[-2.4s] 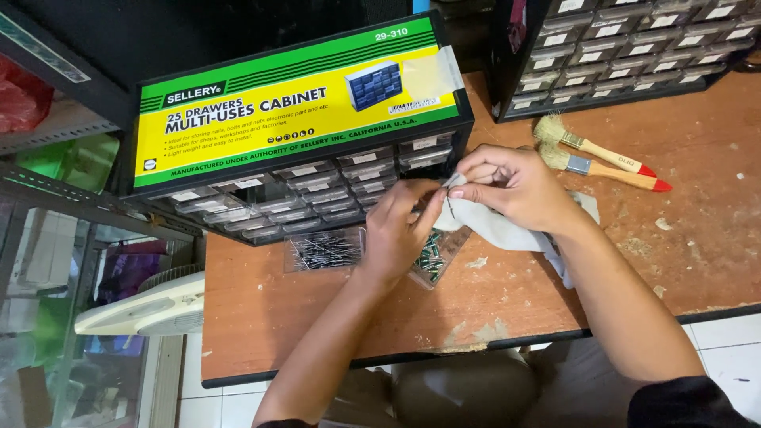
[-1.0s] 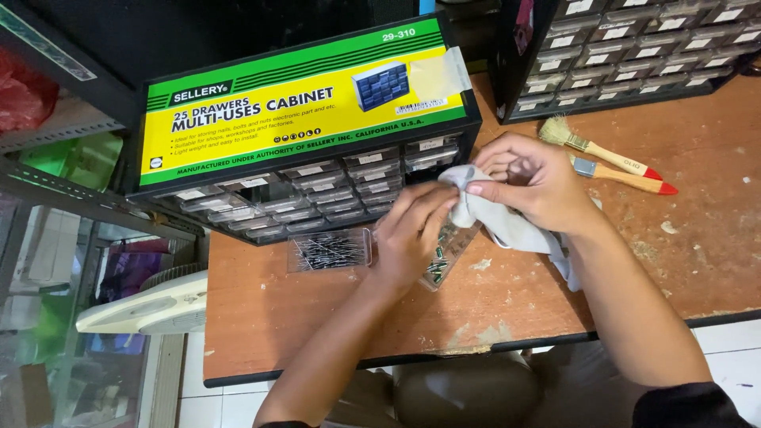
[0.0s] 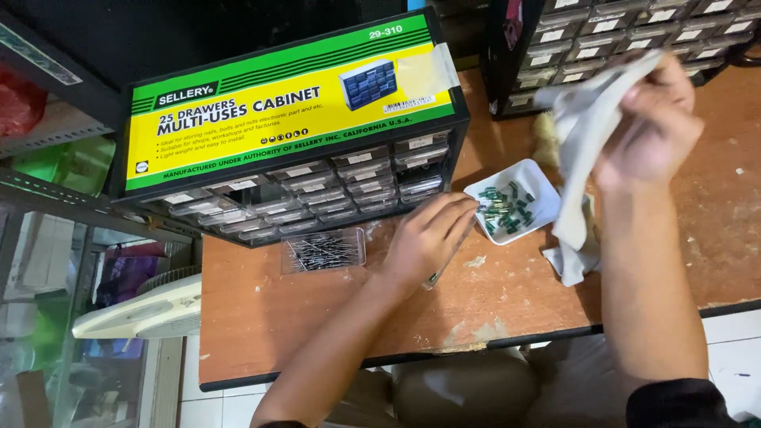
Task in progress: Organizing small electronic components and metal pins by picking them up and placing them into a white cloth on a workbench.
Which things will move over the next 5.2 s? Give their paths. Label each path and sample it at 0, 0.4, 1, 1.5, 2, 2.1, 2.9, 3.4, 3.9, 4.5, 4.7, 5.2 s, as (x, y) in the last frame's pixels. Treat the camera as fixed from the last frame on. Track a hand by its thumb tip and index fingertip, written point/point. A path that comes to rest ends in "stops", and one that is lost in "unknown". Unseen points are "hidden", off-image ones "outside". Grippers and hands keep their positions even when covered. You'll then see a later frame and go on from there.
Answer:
white cloth: (583, 137) (555, 146) (489, 225) (495, 219) (505, 193) (509, 194) (486, 230) (480, 239) (479, 238) (480, 244) (481, 242) (476, 238)
small green capacitor: hidden hidden hidden hidden (443, 190) (445, 188) (453, 211) (457, 209) (457, 206) (460, 215) (463, 213) (456, 208)
left hand: (470, 218)/(473, 203) (455, 232)/(477, 218) (443, 256)/(436, 246) (457, 242)/(454, 238) (446, 203)/(448, 191) (445, 200)/(446, 187) (454, 205)/(459, 197) (462, 217)/(466, 209) (455, 213)/(465, 208) (458, 220)/(465, 215) (460, 224)/(464, 217) (458, 219)/(456, 207)
right hand: (618, 99)/(624, 82) (581, 103)/(587, 82) (477, 194)/(464, 186) (482, 187)/(473, 177) (501, 160)/(499, 145) (503, 157)/(504, 139) (468, 200)/(456, 194) (475, 216)/(465, 206) (473, 209)/(467, 204) (474, 225)/(464, 218) (475, 224)/(469, 220) (469, 216)/(462, 211)

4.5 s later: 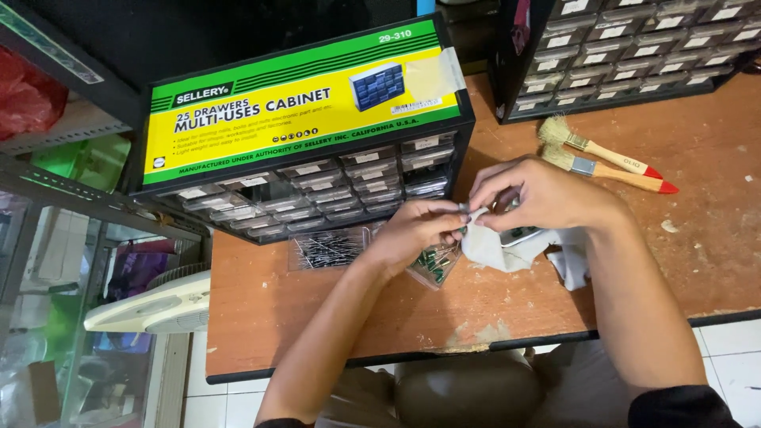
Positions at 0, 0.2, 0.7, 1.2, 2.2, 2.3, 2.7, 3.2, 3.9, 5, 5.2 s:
white cloth: (485, 244) (487, 242) (482, 238) (488, 230) (497, 223) (494, 223) (495, 216) (493, 218) stops
small green capacitor: (466, 215) (469, 214) (462, 208) (462, 204) (470, 199) (469, 198) (463, 189) (461, 190) (447, 194) (451, 186) hidden
left hand: (464, 221)/(471, 216) (465, 224)/(470, 217) (464, 219)/(462, 207) (458, 210)/(466, 203) (462, 208)/(449, 205) (461, 205)/(453, 202) (452, 200)/(449, 200) (452, 197)/(447, 199) (448, 193)/(442, 195) (448, 191)/(441, 189) (447, 190)/(440, 189)
right hand: (480, 225)/(469, 218) (481, 224)/(474, 220) (475, 216)/(467, 211) (486, 207)/(477, 196) (489, 195)/(478, 183) (485, 197)/(474, 184) (490, 185)/(475, 171) (477, 189)/(464, 178) (465, 194)/(455, 182) (467, 190)/(455, 180) (470, 189)/(461, 175)

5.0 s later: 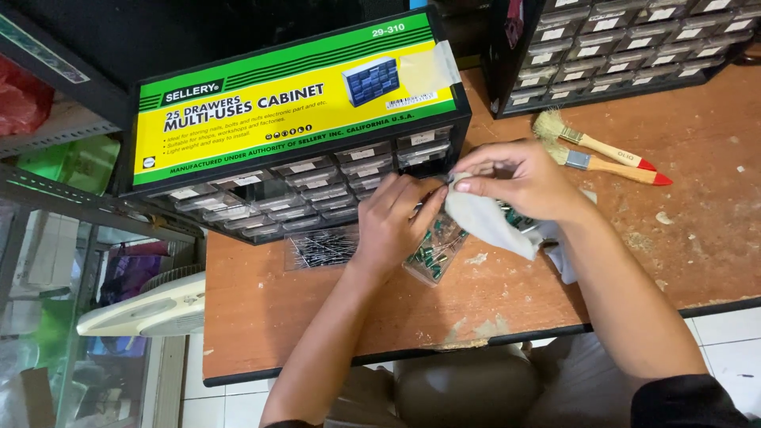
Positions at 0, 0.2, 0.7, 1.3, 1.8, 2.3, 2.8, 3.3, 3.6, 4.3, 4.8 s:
left hand: (444, 188)/(437, 187) (443, 188)/(436, 186) (447, 192)/(441, 190) (447, 192)/(439, 192) (446, 193)/(440, 193) (444, 192)/(438, 193) (444, 193)/(438, 182) (446, 191)/(442, 184) (445, 190)/(444, 180) (451, 194)/(455, 185) (457, 199)/(454, 188)
right hand: (463, 187)/(451, 177) (466, 186)/(457, 172) (463, 190)/(452, 177) (461, 193)/(450, 179) (462, 189)/(451, 175) (461, 192)/(451, 178) (445, 199)/(441, 195) (449, 187)/(447, 184) (451, 187)/(447, 181) (463, 197)/(453, 185) (464, 193)/(458, 183)

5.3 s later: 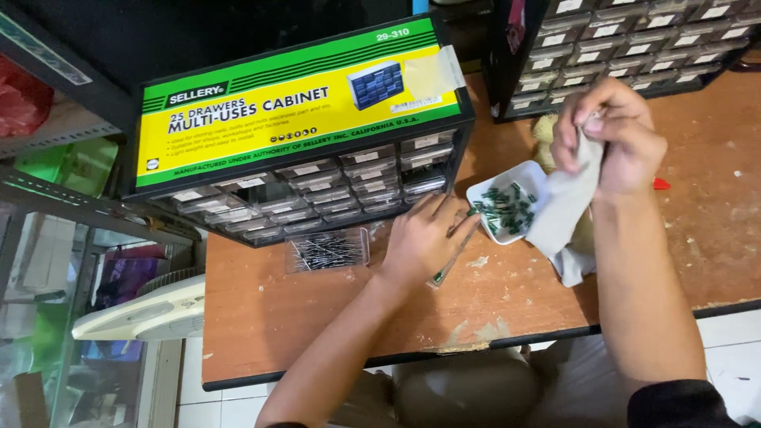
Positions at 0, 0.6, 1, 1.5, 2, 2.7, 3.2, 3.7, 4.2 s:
white cloth: (568, 196) (549, 228) (536, 211) (499, 215) (496, 219) (498, 192) (500, 218) (497, 224) (498, 214)
left hand: (475, 216)/(463, 213) (464, 213)/(460, 199) (440, 208)/(464, 185) (449, 200)/(425, 172) (459, 204)/(435, 171) (443, 192)/(425, 185) (467, 220)/(466, 214) (452, 203)/(447, 200) (443, 192)/(442, 192)
right hand: (581, 135)/(575, 131) (503, 192)/(497, 195) (529, 179)/(504, 161) (465, 185)/(474, 163) (458, 184)/(474, 157) (502, 156)/(502, 153) (489, 190)/(480, 182) (462, 193)/(454, 182) (465, 184)/(461, 175)

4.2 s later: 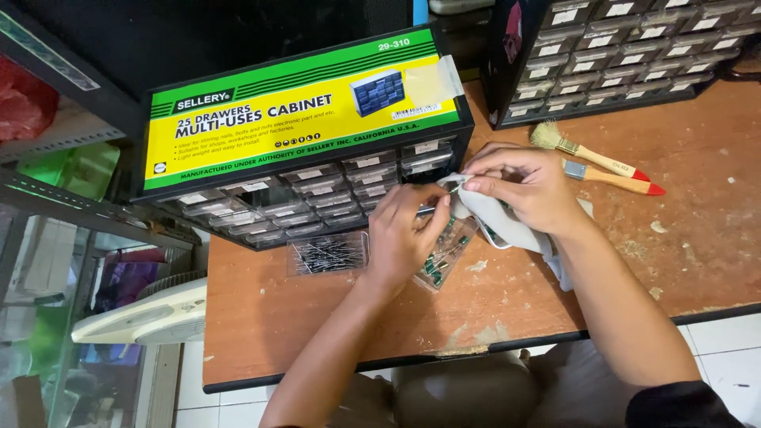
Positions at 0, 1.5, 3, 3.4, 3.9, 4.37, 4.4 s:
right hand: (465, 188)/(461, 180) (466, 200)/(453, 186) (476, 198)/(464, 189) (479, 206)/(465, 196) (460, 199)/(452, 192) stops

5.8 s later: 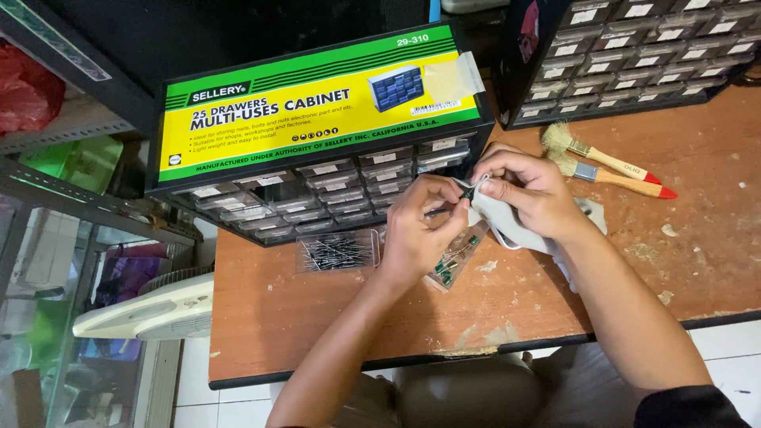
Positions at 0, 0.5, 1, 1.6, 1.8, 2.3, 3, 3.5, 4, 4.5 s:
white cloth: (505, 221) (507, 221) (520, 192) (503, 218) (504, 220) (495, 226) (503, 200) (525, 221) (562, 236) (570, 243)
small green capacitor: (467, 194) (470, 198) hidden hidden hidden (458, 193) (467, 190) (485, 196) hidden hidden
left hand: (464, 198)/(451, 201) (472, 204)/(457, 208) (462, 198)/(460, 199) (457, 198)/(466, 196) (462, 199)/(463, 196) (461, 195)/(456, 186) (466, 201)/(463, 193) (480, 207)/(479, 203) (483, 214)/(479, 205) (474, 240)/(472, 225)
right hand: (478, 186)/(469, 181) (477, 182)/(470, 183) (521, 148)/(511, 151) (477, 188)/(474, 173) (473, 191)/(469, 180) (468, 199)/(465, 194) (497, 180)/(494, 169) (514, 177)/(499, 184) (507, 204)/(497, 206) (503, 189)/(523, 202)

